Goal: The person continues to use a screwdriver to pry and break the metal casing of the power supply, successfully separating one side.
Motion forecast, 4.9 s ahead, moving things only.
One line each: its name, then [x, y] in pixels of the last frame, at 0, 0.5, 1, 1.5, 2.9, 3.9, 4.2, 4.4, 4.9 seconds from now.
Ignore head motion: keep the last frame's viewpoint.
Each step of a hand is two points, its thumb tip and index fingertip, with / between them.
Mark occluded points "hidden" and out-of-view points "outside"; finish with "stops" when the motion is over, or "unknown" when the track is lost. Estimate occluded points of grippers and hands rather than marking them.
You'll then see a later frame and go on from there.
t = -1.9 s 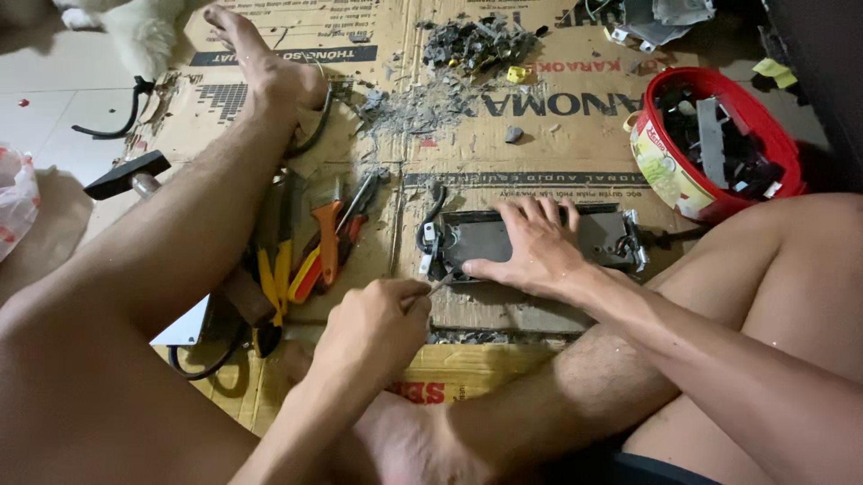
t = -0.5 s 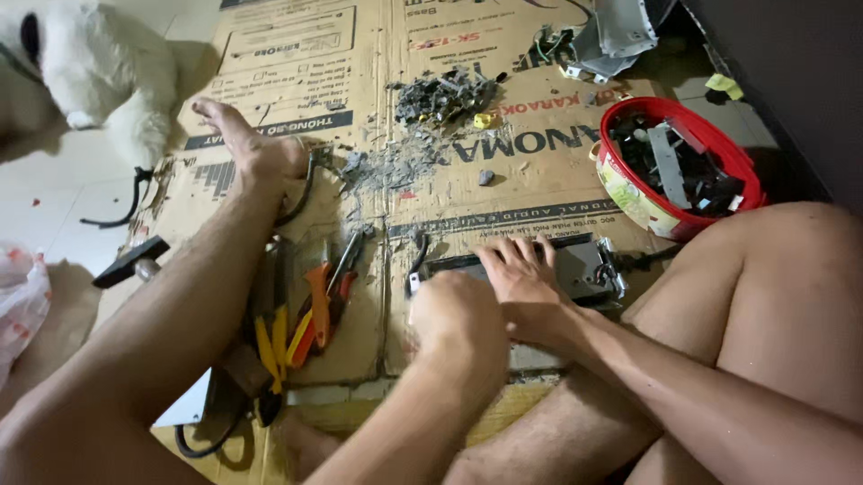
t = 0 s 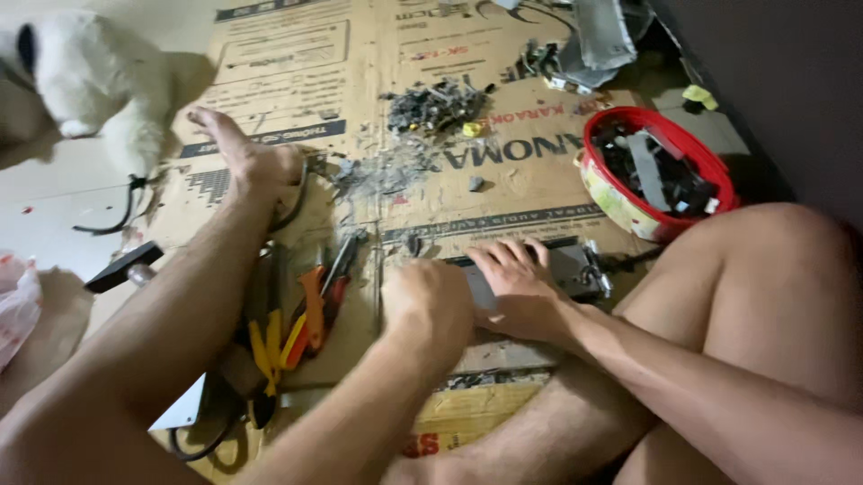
black metal-cased power supply: [510, 279] [507, 283] [506, 283] [512, 288] [504, 287] stops
amber-handled flat screwdriver: hidden hidden [408, 330] hidden [363, 381] [382, 376] [384, 359] [398, 343] [405, 341]
left hand: [441, 292]/[440, 301] [406, 341]/[416, 353] [403, 331]/[410, 341] [420, 324]/[422, 334] [365, 392]/[366, 406] [379, 388]/[390, 397] [381, 364]/[395, 367] [383, 350]/[392, 356] [399, 358]/[402, 369]
right hand: [452, 314]/[467, 254] [453, 313]/[468, 249] [451, 331]/[469, 258] [452, 334]/[470, 261] [460, 333]/[466, 257] [407, 326]/[434, 280] [404, 320]/[430, 278] stops

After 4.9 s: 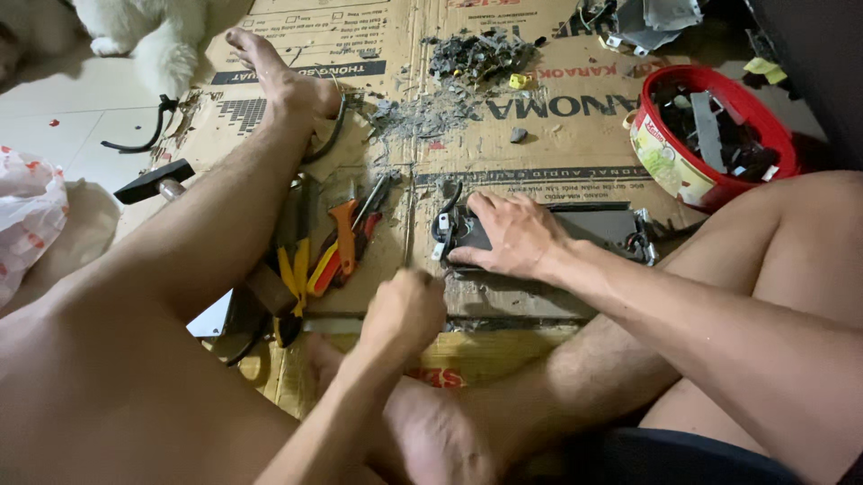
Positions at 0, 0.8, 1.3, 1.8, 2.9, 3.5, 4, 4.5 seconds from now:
black metal-cased power supply: [543, 236] [544, 249] [553, 253] [550, 254] [548, 259] [554, 254] [547, 255] [554, 252]
amber-handled flat screwdriver: [440, 275] [443, 295] [444, 287] [449, 294] [425, 300] [448, 281] [444, 296] [451, 289]
left hand: [434, 289]/[432, 303] [439, 298]/[446, 302] [446, 289]/[443, 302] [450, 298]/[451, 314] [433, 295]/[443, 308] [441, 290]/[448, 296] [451, 307]/[456, 308] [451, 288]/[454, 293]
right hand: [444, 252]/[471, 213] [453, 276]/[480, 233] [463, 264]/[490, 230] [461, 254]/[491, 228] [478, 312]/[479, 230] [483, 297]/[493, 215] [472, 305]/[492, 219] [479, 300]/[495, 217]

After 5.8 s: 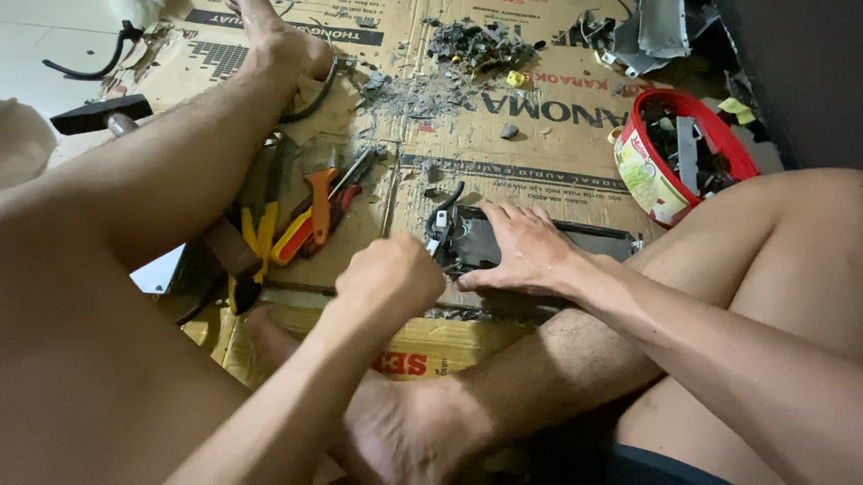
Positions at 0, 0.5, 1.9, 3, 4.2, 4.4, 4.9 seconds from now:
amber-handled flat screwdriver: hidden hidden [455, 281] hidden [444, 264] stops
left hand: [417, 261]/[414, 269] [455, 260]/[443, 264] [460, 288]/[465, 280] [437, 265]/[425, 274] [432, 268]/[438, 270] [436, 274]/[439, 288] [433, 274]/[439, 280]
right hand: [450, 284]/[480, 205] [448, 285]/[480, 206] [471, 289]/[479, 202] [452, 279]/[480, 199] [453, 279]/[480, 200] [461, 275]/[480, 198] [462, 276]/[479, 200]

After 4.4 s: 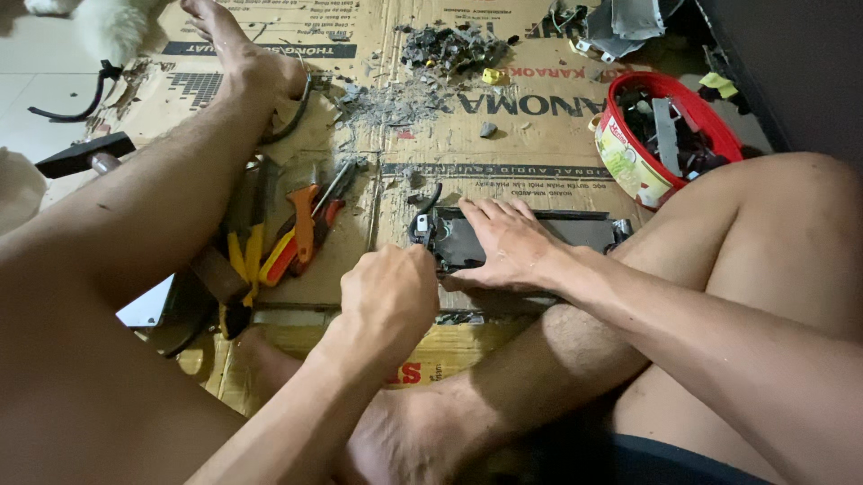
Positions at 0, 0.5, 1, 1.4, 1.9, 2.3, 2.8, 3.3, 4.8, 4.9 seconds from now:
amber-handled flat screwdriver: [425, 273] [420, 275] [412, 276] [413, 277] [409, 283] [422, 289] [414, 296] [419, 292] [422, 275] [417, 274]
left hand: [418, 283]/[424, 296] [415, 284]/[424, 288] [406, 285]/[420, 283] [396, 285]/[397, 298] [412, 290]/[420, 286] [402, 303]/[404, 304] [412, 304]/[416, 294] [432, 297]/[431, 303] [417, 279]/[420, 284] [415, 274]/[417, 283]
right hand: [446, 281]/[459, 202] [448, 281]/[459, 204] [443, 281]/[461, 203] [441, 284]/[457, 204] [438, 285]/[461, 203] [447, 301]/[457, 214] [448, 298]/[458, 213] [447, 292]/[463, 207] stops

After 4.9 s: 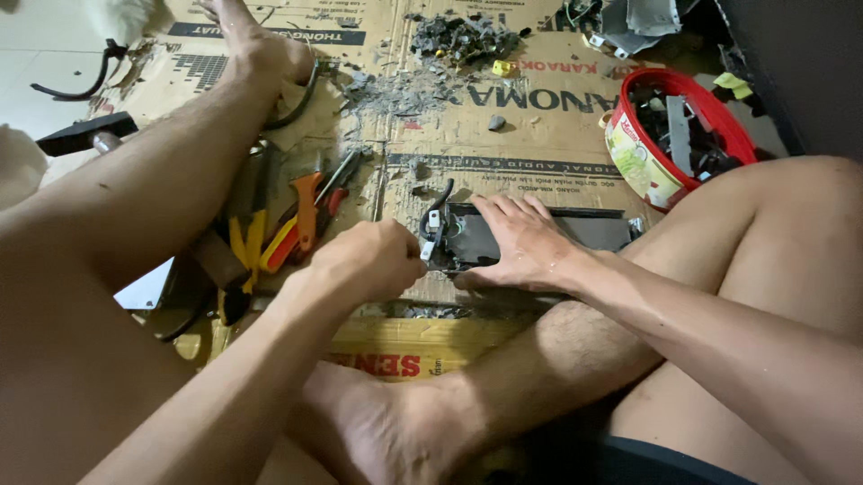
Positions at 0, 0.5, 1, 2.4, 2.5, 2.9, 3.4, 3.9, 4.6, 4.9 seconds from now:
left hand: [420, 264]/[421, 273] [452, 273]/[430, 278] [436, 259]/[440, 262] [438, 261]/[439, 274] [436, 260]/[435, 273] [433, 261]/[432, 277] [433, 259]/[429, 273] [441, 254]/[429, 279] [432, 263]/[431, 275] [430, 263]/[423, 271]
right hand: [454, 282]/[471, 197] [446, 285]/[472, 196] [464, 271]/[481, 203] [451, 282]/[475, 200] [448, 283]/[473, 199] [446, 283]/[473, 197] [502, 258]/[473, 199] [454, 284]/[472, 199] stops

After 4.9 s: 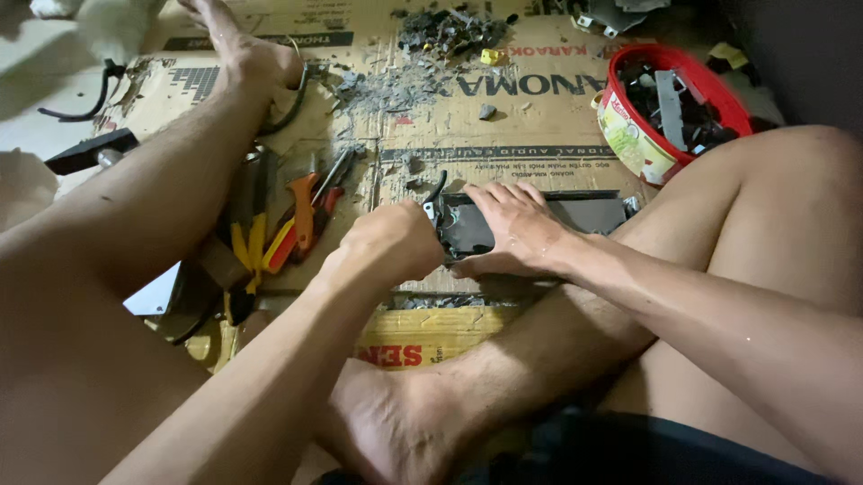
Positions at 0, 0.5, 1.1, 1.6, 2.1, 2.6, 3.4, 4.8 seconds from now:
black metal-cased power supply: [530, 225] [527, 224] [524, 227] [527, 227] [530, 221] [528, 218] [540, 181] [531, 192]
amber-handled flat screwdriver: hidden [472, 224] [442, 248] [416, 269] [451, 230] [466, 223] [485, 215] [343, 276]
red and yellow screwdriver: [294, 226] [294, 226] [294, 226] [294, 226] [294, 226] [294, 226] [294, 226] [312, 229]
left hand: [421, 257]/[416, 264] [445, 244]/[445, 253] [480, 260]/[472, 276] [414, 283]/[416, 295] [420, 248]/[396, 255] [415, 240]/[404, 253] [453, 236]/[435, 253] [319, 250]/[293, 254]
right hand: [443, 277]/[466, 189] [454, 269]/[459, 191] [488, 215]/[468, 194] [456, 266]/[464, 186] [458, 270]/[468, 182] [472, 266]/[475, 163] [496, 208]/[523, 157] [473, 209]/[500, 155]

